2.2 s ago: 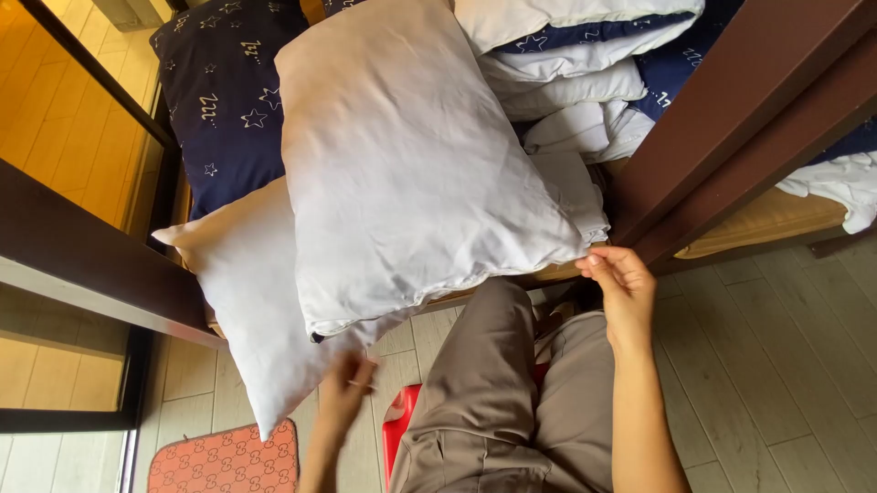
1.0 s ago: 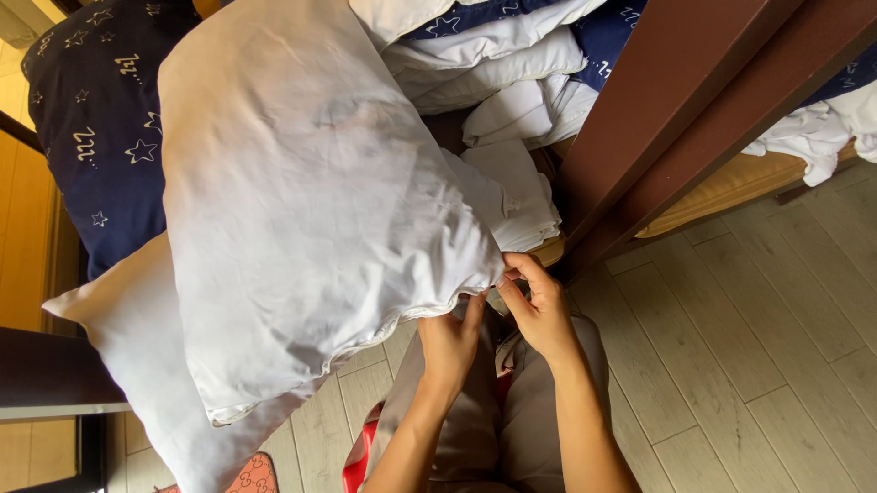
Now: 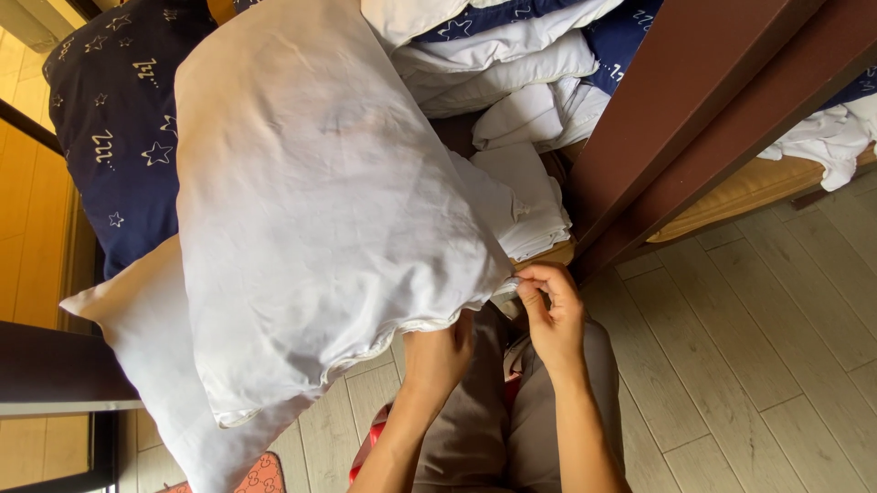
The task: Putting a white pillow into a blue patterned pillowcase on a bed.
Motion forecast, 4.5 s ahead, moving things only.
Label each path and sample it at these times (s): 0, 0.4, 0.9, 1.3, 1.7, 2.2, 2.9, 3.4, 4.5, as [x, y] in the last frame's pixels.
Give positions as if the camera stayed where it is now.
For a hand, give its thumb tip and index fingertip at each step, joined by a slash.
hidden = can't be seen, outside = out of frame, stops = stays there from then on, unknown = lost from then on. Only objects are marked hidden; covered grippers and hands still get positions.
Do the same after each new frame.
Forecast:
white zippered pillow: [315, 205] [318, 226] [314, 221] [302, 223] [282, 233] [284, 239] [43, 330] hidden [63, 382]
left hand: [463, 300]/[458, 307] [490, 317]/[480, 312] [458, 323]/[452, 328] [404, 353]/[400, 361] [323, 391]/[320, 403] [213, 470]/[204, 477] [333, 301]/[274, 258] [311, 353]/[255, 290] [265, 406]/[190, 404]
right hand: [519, 279]/[519, 274] [489, 299]/[490, 287] [514, 300]/[511, 304] [521, 297]/[519, 299] [527, 293]/[525, 296] [525, 273]/[537, 263] [383, 250]/[409, 198] [444, 243]/[506, 214] [407, 297]/[411, 260]

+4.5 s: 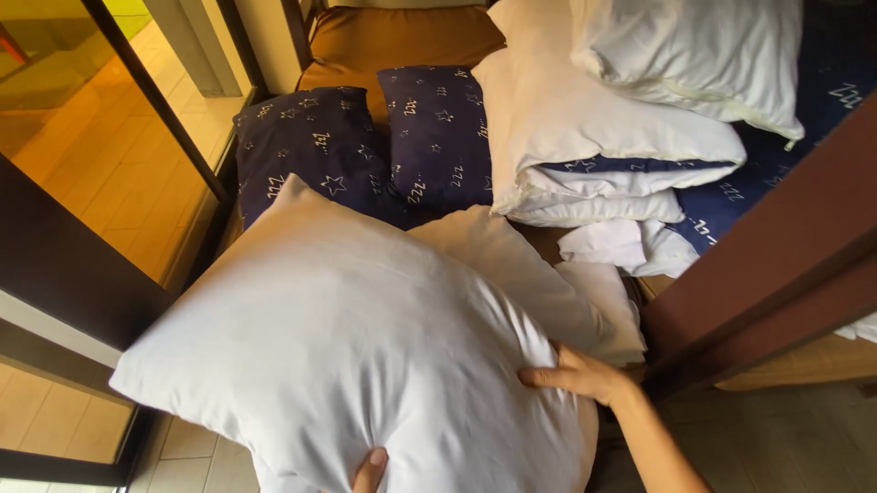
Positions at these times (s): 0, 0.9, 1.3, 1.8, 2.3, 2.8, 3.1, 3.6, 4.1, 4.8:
white zippered pillow: [377, 363] outside [418, 52] [435, 25] [387, 45] [387, 45] [387, 45] [375, 54] [431, 90] [437, 145]
navy star-patterned pillow: [438, 137] [438, 137] [438, 137] [445, 82] [453, 77] [423, 49] [421, 81] [417, 125] [439, 148] outside
left hand: [381, 438]/[308, 417] outside [424, 175]/[418, 172] [443, 170]/[434, 196] [420, 156]/[419, 168] [397, 165]/[399, 181] [374, 171]/[348, 142] [337, 80]/[320, 55] [435, 169]/[430, 129] [389, 103]/[386, 74]
right hand: [525, 374]/[520, 343] [500, 42]/[507, 47] [470, 133]/[489, 111] [468, 163]/[471, 122] [502, 185]/[484, 144] [466, 192]/[462, 141] [471, 191]/[457, 173] [481, 265]/[469, 251] [486, 272]/[478, 263] [554, 188]/[572, 162]

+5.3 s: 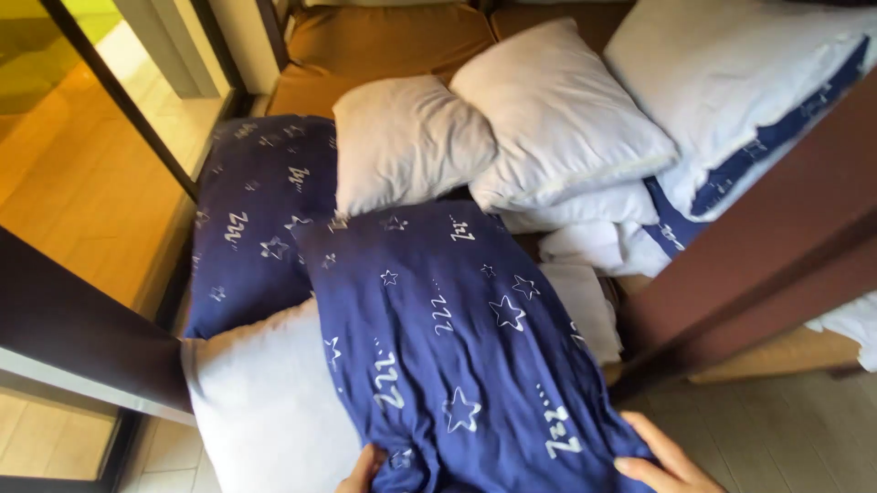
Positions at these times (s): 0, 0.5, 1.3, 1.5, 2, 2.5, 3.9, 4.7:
navy star-patterned pillow: [459, 356] [480, 393] [549, 485] [570, 482] [565, 459] outside outside outside
white pillowcase: [582, 308] [582, 308] [582, 308] [582, 308] [571, 295] [625, 250] outside [566, 428]
left hand: [392, 471]/[382, 440] [413, 413]/[395, 388] unknown
right hand: [621, 449]/[620, 408] [599, 380]/[587, 362] outside outside/[669, 464] [599, 311]/[608, 319] [746, 235]/[739, 247] outside outside/[661, 483]

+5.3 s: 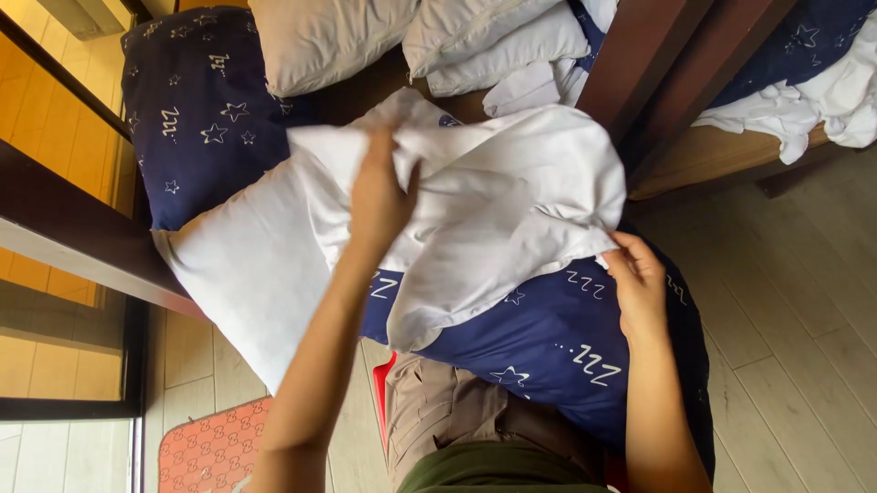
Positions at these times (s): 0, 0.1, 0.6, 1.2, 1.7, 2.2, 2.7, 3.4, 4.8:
white pillowcase: [466, 212] [465, 222] [487, 228] [456, 238] [447, 240] [449, 278] [478, 312] [468, 285] [467, 320]
left hand: [420, 173]/[402, 129] [480, 248]/[476, 225] [440, 277]/[458, 262] [535, 361]/[512, 279] [494, 296]/[504, 271] [397, 341]/[397, 336] [385, 298]/[389, 276] [464, 311]/[445, 300] [503, 210]/[484, 212]
right hand: [605, 252]/[606, 235] [615, 249]/[616, 233] [672, 241]/[675, 229] [617, 271]/[599, 265] [508, 378]/[556, 254] [565, 287]/[555, 261] [659, 367]/[622, 301] [522, 295]/[527, 279] [528, 441]/[501, 305]

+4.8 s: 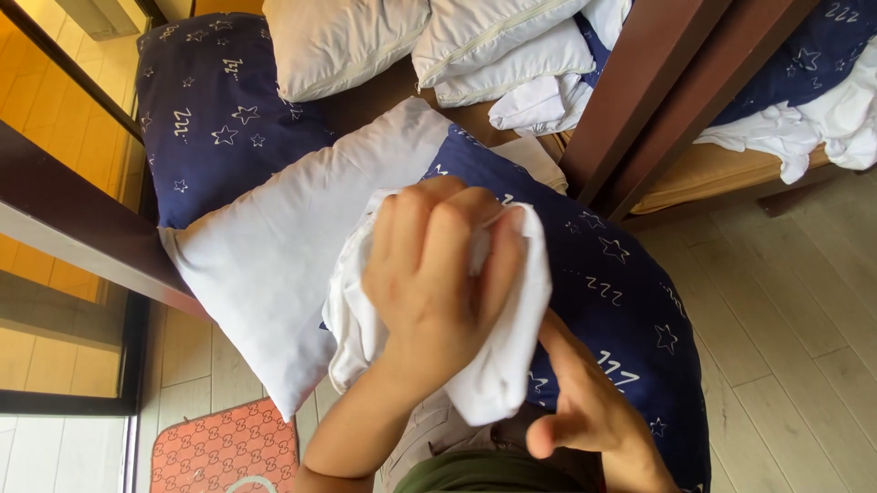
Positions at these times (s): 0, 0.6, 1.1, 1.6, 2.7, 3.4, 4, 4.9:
white pillowcase: [473, 308] [498, 272] [464, 281] [413, 255] [426, 292] [457, 278] [471, 272] [596, 300]
left hand: [509, 207]/[491, 208] [445, 169]/[433, 143] [426, 263]/[419, 250] [374, 209]/[364, 199] [392, 312]/[397, 292] [316, 308]/[323, 292] [484, 284]/[456, 246] [589, 301]/[589, 286]
right hand: [526, 436]/[503, 305] [607, 223]/[616, 196] [552, 248]/[561, 253] [525, 214]/[538, 225] [460, 258]/[457, 244] [632, 200]/[628, 197] [644, 228]/[637, 221] [862, 267]/[834, 276]

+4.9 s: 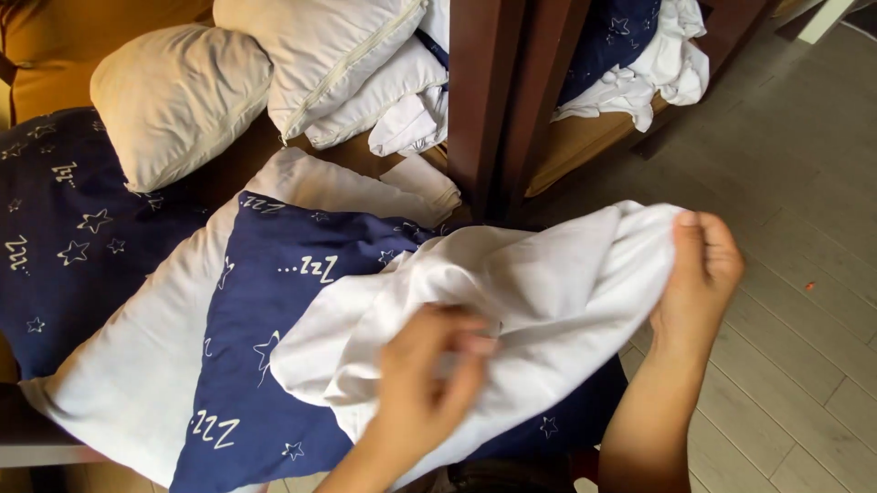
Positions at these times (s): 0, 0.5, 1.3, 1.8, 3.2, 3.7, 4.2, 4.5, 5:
white pillowcase: [486, 322] [465, 322] [479, 303] [472, 296] [508, 296] [486, 298] [458, 310] [458, 310] [441, 333]
left hand: [468, 338]/[465, 321] [486, 233]/[480, 234] [493, 241]/[462, 226] [355, 217]/[360, 209] [518, 263]/[500, 228] [422, 225]/[431, 232] [360, 302]/[360, 294] [390, 294]/[399, 281] [344, 313]/[364, 316]
right hand: [691, 215]/[675, 228] [555, 264]/[554, 247] [581, 257]/[566, 239] [621, 238]/[622, 229] [661, 258]/[672, 233] [557, 245]/[563, 244] [472, 307]/[460, 300] [461, 277]/[455, 261] [511, 259]/[496, 252]

